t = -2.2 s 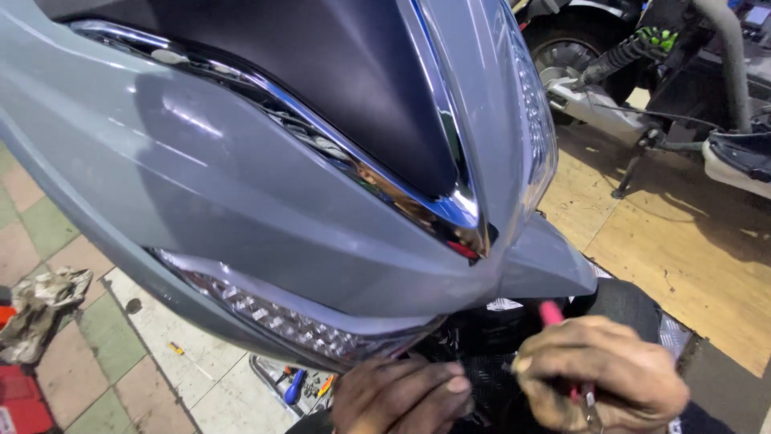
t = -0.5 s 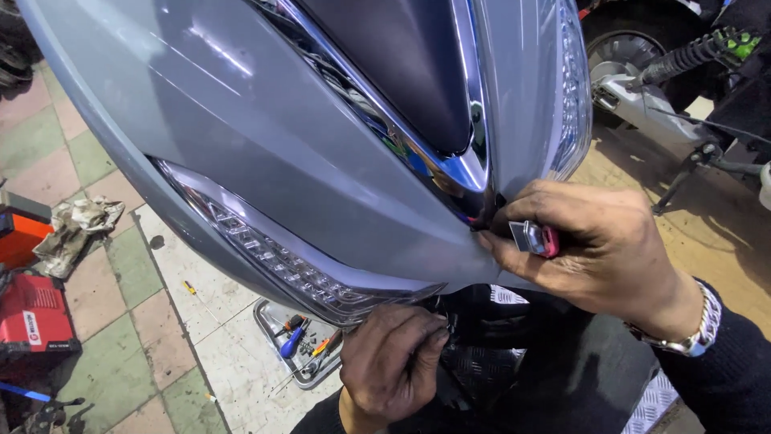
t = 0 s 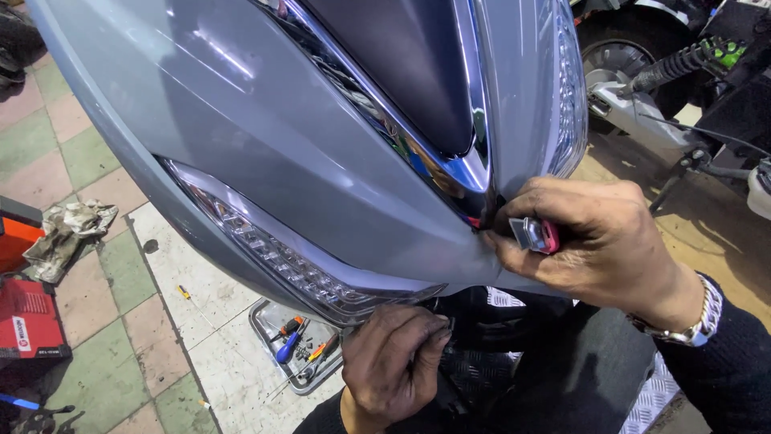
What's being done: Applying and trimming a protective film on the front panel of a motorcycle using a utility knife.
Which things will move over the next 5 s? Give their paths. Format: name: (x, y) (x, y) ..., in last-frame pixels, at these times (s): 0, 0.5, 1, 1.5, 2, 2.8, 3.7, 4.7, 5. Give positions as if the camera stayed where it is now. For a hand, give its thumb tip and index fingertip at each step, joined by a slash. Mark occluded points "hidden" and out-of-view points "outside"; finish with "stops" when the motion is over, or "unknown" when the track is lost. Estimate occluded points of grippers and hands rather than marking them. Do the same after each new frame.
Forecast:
pink utility knife: (540, 235) (557, 228) (576, 320) (568, 260) (580, 256) (580, 251) (573, 248) (575, 255) (555, 298)
left hand: (442, 329)/(437, 321) (470, 325)/(468, 318) (508, 335)/(526, 310) (486, 253)/(496, 228) (510, 251)/(494, 229) (507, 234)/(493, 221) (522, 263)/(497, 234) (532, 357)/(528, 354) (530, 339)/(518, 297)
right hand: (485, 244)/(499, 227) (498, 242)/(510, 227) (539, 315)/(509, 310) (522, 261)/(517, 261) (532, 263)/(528, 260) (535, 258)/(529, 258) (528, 255)/(523, 255) (537, 243)/(530, 251) (523, 315)/(516, 313)

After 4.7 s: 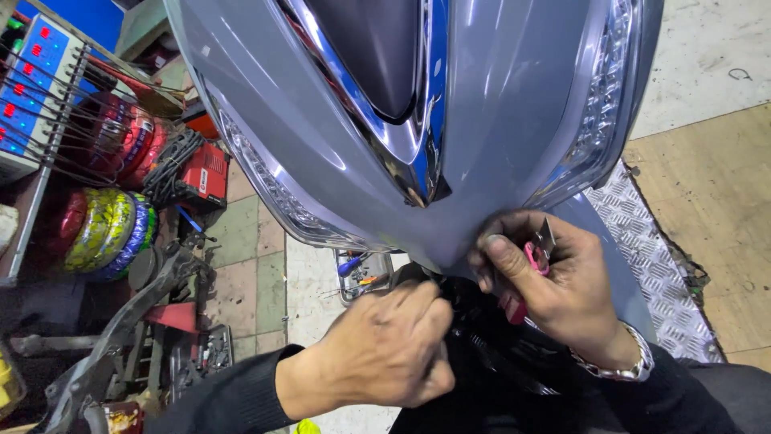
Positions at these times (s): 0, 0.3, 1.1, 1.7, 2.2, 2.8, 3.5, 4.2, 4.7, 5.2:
pink utility knife: (529, 272) (478, 302) (441, 346) (473, 253) (462, 252) (461, 245) (464, 261) (472, 279) (487, 273) (493, 274)
left hand: (435, 343)/(424, 335) (427, 322)/(418, 275) (400, 325)/(404, 303) (365, 267)/(366, 250) (363, 269)/(366, 260) (360, 271)/(364, 263) (360, 271)/(364, 262) (364, 276)/(368, 265) (363, 274)/(366, 263) (357, 274)/(362, 263)
right hand: (488, 242)/(486, 249) (432, 299)/(438, 298) (395, 350)/(417, 358) (436, 228)/(456, 217) (446, 222)/(442, 213) (431, 208)/(440, 216) (436, 224)/(450, 223) (444, 249)/(455, 226) (459, 221)/(461, 219) (459, 229)/(463, 226)

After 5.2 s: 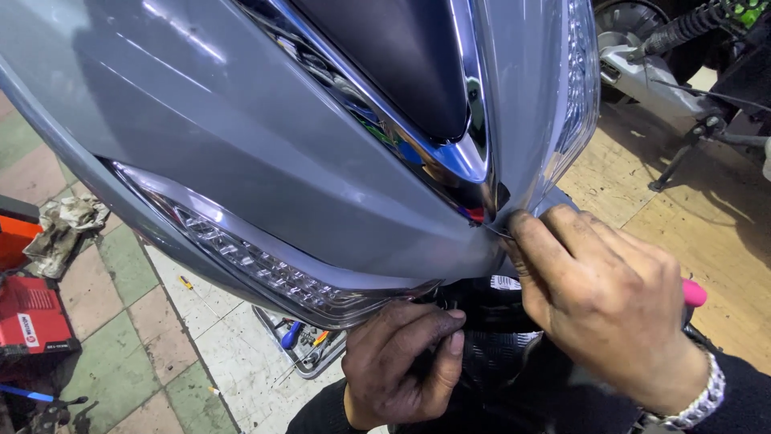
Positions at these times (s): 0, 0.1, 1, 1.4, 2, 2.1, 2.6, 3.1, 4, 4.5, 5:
pink utility knife: (590, 260) (592, 258) (578, 236) (559, 248) (569, 352) (574, 354) (574, 294) (556, 289) (547, 242) (561, 237) (572, 232)
left hand: (456, 334)/(454, 319) (456, 334)/(454, 320) (452, 337)/(451, 325) (449, 335)/(449, 324) (499, 346)/(488, 332) (500, 348)/(480, 334) (478, 274)/(461, 270) (469, 267)/(459, 260) (481, 204)/(375, 175) (492, 247)/(489, 235) (503, 261)/(510, 247)
right hand: (521, 233)/(524, 228) (513, 237)/(532, 242) (490, 228)/(546, 248) (484, 241)/(540, 256) (509, 350)/(507, 338) (514, 353)/(499, 335) (516, 269)/(521, 234) (503, 254)/(510, 238) (520, 238)/(531, 241) (539, 246)/(536, 238) (553, 249)/(544, 241)

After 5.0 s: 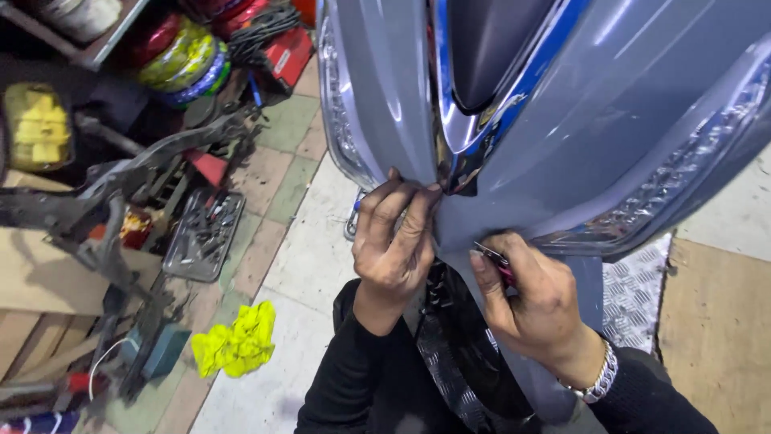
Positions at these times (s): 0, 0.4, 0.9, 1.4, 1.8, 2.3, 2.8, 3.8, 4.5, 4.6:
pink utility knife: (504, 269) (524, 253) (516, 267) (519, 268) (519, 268) (516, 268) (515, 266) (512, 258) (517, 271) (503, 256)
left hand: (426, 206)/(426, 190) (441, 185)/(430, 176) (429, 198)/(430, 184) (431, 200)/(412, 176) (430, 205)/(416, 187) (409, 213)/(424, 190) (417, 205)/(420, 189) (438, 211)/(421, 188) (461, 303)/(459, 277) (414, 246)/(407, 220)
right hand: (476, 258)/(483, 253) (499, 236)/(498, 247) (488, 261)/(490, 254) (492, 261)/(492, 257) (494, 261)/(492, 259) (491, 260)/(491, 260) (490, 262)/(490, 258) (487, 254)/(490, 255) (521, 249)/(506, 250) (507, 244)/(494, 251)

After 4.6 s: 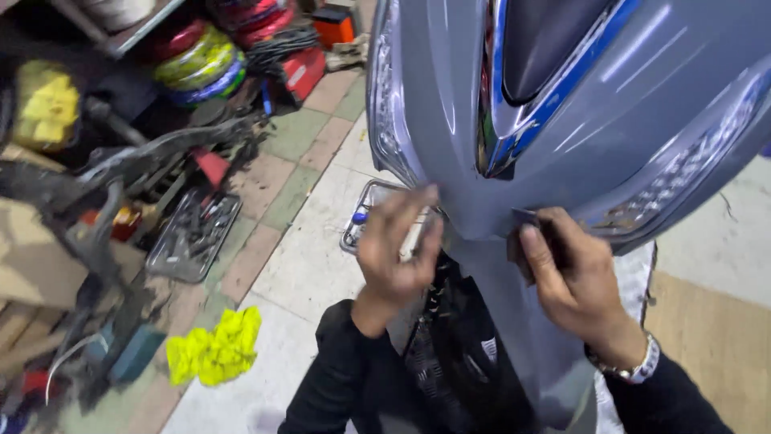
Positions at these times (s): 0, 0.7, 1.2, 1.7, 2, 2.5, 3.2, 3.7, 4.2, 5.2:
pink utility knife: (526, 241) (490, 229) (491, 248) (491, 248) (482, 246) (485, 249) (492, 236) (508, 244) (529, 248) (524, 256)
left hand: (443, 230)/(441, 203) (490, 111)/(514, 40) (480, 106)/(508, 40) (481, 106)/(510, 41) (475, 103)/(509, 40) (473, 104)/(508, 43) (466, 103)/(504, 46) (469, 107)/(505, 48) stops
right hand: (532, 229)/(518, 237) (488, 207)/(496, 198) (480, 208)/(494, 202) (484, 207)/(498, 202) (484, 204)/(494, 201) (482, 207)/(498, 201) (476, 207)/(490, 202) (482, 209)/(487, 224) (483, 190)/(504, 224) (465, 226)/(501, 228)

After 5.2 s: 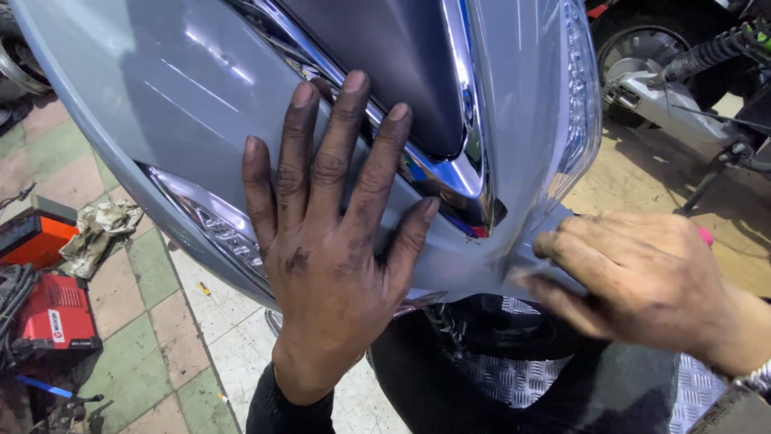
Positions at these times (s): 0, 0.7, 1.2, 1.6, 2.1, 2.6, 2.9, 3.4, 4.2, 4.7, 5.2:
pink utility knife: (608, 251) (575, 298) (592, 276) (587, 279) (579, 270) (570, 289) (587, 284) (602, 235) (586, 207) (589, 202) (591, 201)
left hand: (435, 193)/(403, 110) (473, 301)/(444, 301) (469, 302)/(412, 322) (469, 298)/(412, 321) (469, 298)/(413, 319) (456, 267)/(455, 251) (469, 283)/(477, 245) (511, 273)/(511, 260) (534, 193)/(507, 218) (527, 199)/(506, 218) (520, 206)/(506, 211)
right hand: (516, 284)/(545, 249) (522, 296)/(512, 273) (511, 251)/(521, 238) (508, 257)/(526, 258) (509, 261)/(534, 268) (522, 275)/(522, 261) (548, 276)/(537, 265) (570, 239)/(549, 219) (558, 214)/(545, 208) (564, 209)/(549, 211) (565, 208)/(550, 210)

